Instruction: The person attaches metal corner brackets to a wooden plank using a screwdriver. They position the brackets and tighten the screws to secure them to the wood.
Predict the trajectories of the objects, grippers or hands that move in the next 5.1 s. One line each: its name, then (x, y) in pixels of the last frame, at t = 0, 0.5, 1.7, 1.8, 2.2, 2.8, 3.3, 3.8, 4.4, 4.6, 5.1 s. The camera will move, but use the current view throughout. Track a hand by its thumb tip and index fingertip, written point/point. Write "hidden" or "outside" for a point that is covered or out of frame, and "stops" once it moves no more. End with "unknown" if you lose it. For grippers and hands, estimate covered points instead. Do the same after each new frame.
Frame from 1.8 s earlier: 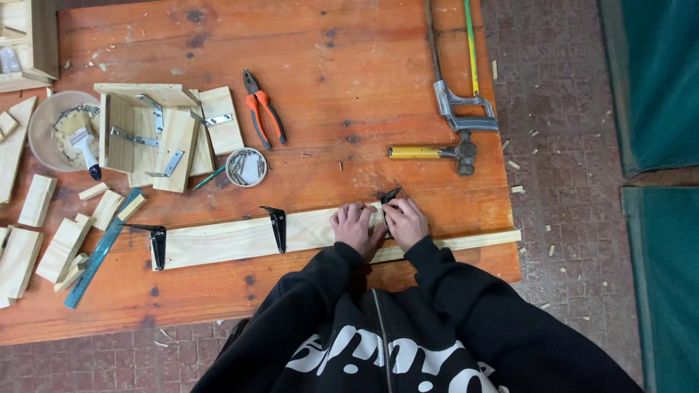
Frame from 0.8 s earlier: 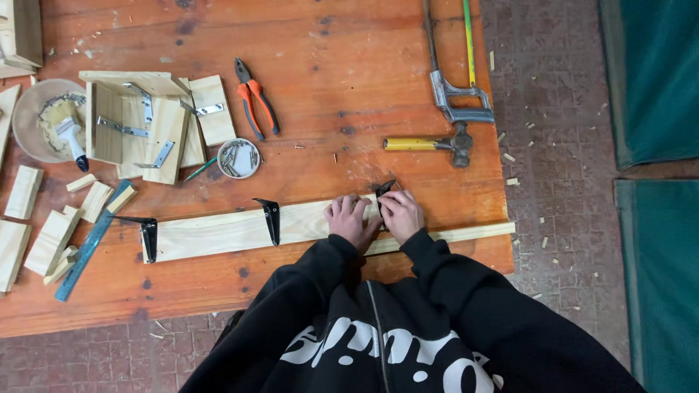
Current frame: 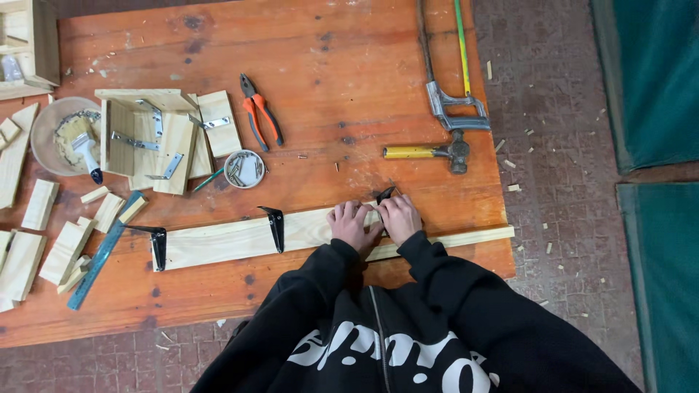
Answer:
small orange-handled screwdriver: hidden hidden hidden hidden (409, 199) (414, 206) (410, 202) (401, 198) (388, 198) hidden hidden
left hand: (379, 226)/(370, 210) (381, 226)/(370, 210) (376, 222)/(369, 209) (377, 220)/(373, 207) (382, 208)/(381, 204) (383, 207)/(381, 205) (384, 206)/(383, 205) (384, 207)/(383, 205) (383, 207)/(383, 206) (382, 209)/(382, 207) (379, 209)/(375, 215)
right hand: (377, 206)/(381, 205) (384, 207)/(381, 206) (381, 206)/(383, 205) (380, 205)/(384, 206) (410, 194)/(415, 189) (416, 217)/(420, 207) (417, 209)/(413, 199) (408, 201)/(403, 193) (397, 199)/(394, 197) (391, 203)/(392, 205) (377, 204)/(382, 209)

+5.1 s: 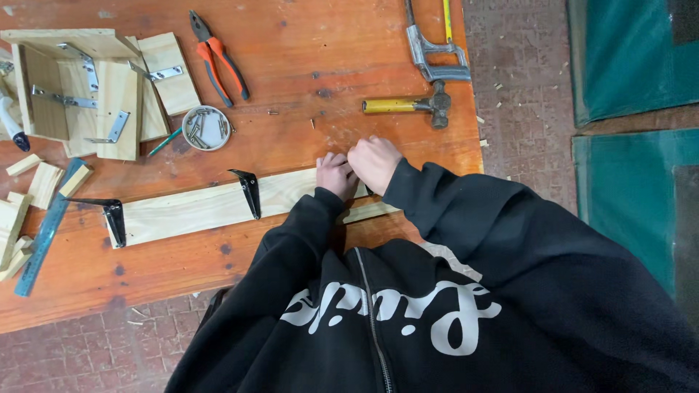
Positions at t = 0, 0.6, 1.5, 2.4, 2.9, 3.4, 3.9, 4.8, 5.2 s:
small orange-handled screwdriver: hidden hidden hidden hidden hidden hidden hidden (415, 166) (397, 158)
left hand: (358, 168)/(354, 174) (356, 168)/(353, 175) (354, 170)/(352, 174) (351, 166)/(350, 170) (358, 170)/(354, 167) (361, 171)/(357, 167) (358, 171)/(352, 171) (355, 169)/(357, 166) (323, 141)/(317, 142)
right hand: (357, 162)/(362, 167) (360, 166)/(363, 170) (359, 165)/(361, 164) (352, 161)/(355, 166) (367, 165)/(366, 162) (375, 164)/(371, 162) (364, 166)/(363, 162) (417, 174)/(419, 164) (397, 174)/(405, 165)

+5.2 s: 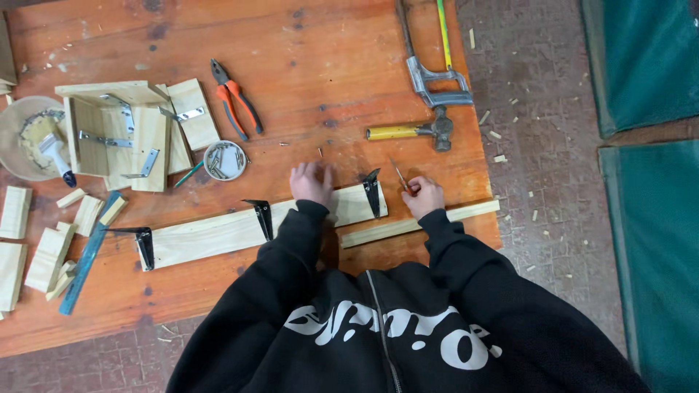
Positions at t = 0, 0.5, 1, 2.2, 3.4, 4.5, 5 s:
small metal screw: (320, 152) (329, 154) (330, 154) hidden (352, 202) hidden (293, 146)
small metal screw: (284, 144) (284, 144) (284, 144) (284, 144) (284, 144) hidden (283, 169)
left hand: (328, 167)/(322, 169) (325, 160)/(322, 158) (326, 163)/(323, 162) (345, 171)/(342, 174) (331, 190)/(330, 188) (297, 185)/(295, 183) (299, 184)/(296, 188)
right hand: (402, 195)/(410, 186) (401, 195)/(408, 183) (402, 195)/(406, 189) (381, 209)/(382, 204) (355, 204)/(355, 202) (280, 147)/(281, 145) (285, 170)/(280, 158)

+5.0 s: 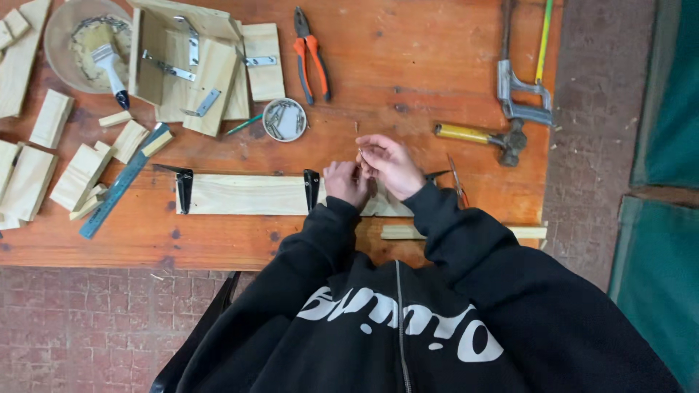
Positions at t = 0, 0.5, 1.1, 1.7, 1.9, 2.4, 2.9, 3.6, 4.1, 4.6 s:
small orange-handled screwdriver: (458, 182) (458, 182) (458, 182) (458, 182) (458, 182) (458, 182) (475, 225) (455, 229) (442, 223) (441, 223)
small metal screw: (360, 154) (414, 181) (435, 219) (426, 219) (424, 216) hidden hidden hidden hidden hidden
left hand: (364, 170)/(359, 174) (375, 175)/(374, 175) (427, 224)/(431, 207) (426, 220)/(428, 207) (429, 219)/(429, 211) (438, 223)/(434, 220) stops
right hand: (362, 155)/(358, 140) (413, 186)/(409, 173) (435, 219)/(435, 216) (428, 219)/(429, 218) (427, 219)/(429, 219) (458, 208)/(473, 196) (479, 227)/(486, 224) (462, 231)/(467, 228) (450, 231)/(455, 226) (456, 233)/(460, 225)

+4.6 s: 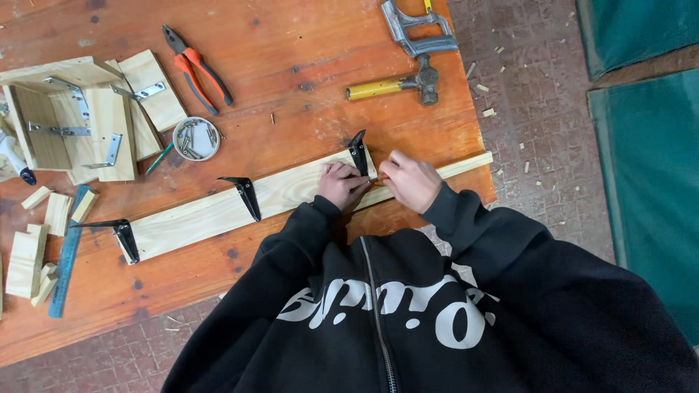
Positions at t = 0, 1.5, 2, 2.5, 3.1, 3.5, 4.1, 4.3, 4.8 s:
right hand: (387, 183)/(387, 173) (383, 189)/(383, 182) (384, 188)/(381, 182) (387, 193)/(378, 173) (374, 196)/(378, 197) (386, 195)/(386, 192) (387, 190)/(395, 194) (388, 190)/(390, 191) (383, 184)/(387, 189)

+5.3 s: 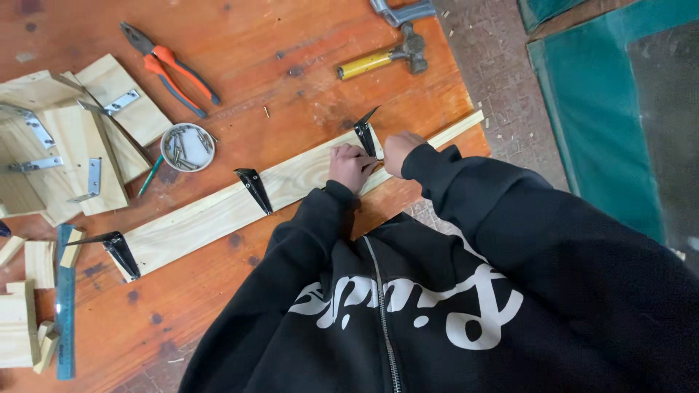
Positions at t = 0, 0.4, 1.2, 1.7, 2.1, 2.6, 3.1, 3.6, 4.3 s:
small orange-handled screwdriver: (381, 160) (418, 134) (391, 116) (392, 114) (392, 116) (401, 117) stops
left hand: (377, 163)/(376, 161) (380, 165)/(379, 163) (351, 183)/(325, 148) (354, 182)/(327, 147) (354, 185)/(328, 150) (346, 192)/(317, 159) (339, 193)/(313, 164) (325, 201)/(311, 189) (255, 250)/(242, 246)
right hand: (391, 159)/(395, 165) (413, 142)/(411, 137) (389, 126)/(388, 116) (389, 125)/(389, 113) (388, 128)/(388, 114) (393, 129)/(400, 108) (373, 184)/(375, 172) (361, 173)/(365, 159) (297, 231)/(292, 219)

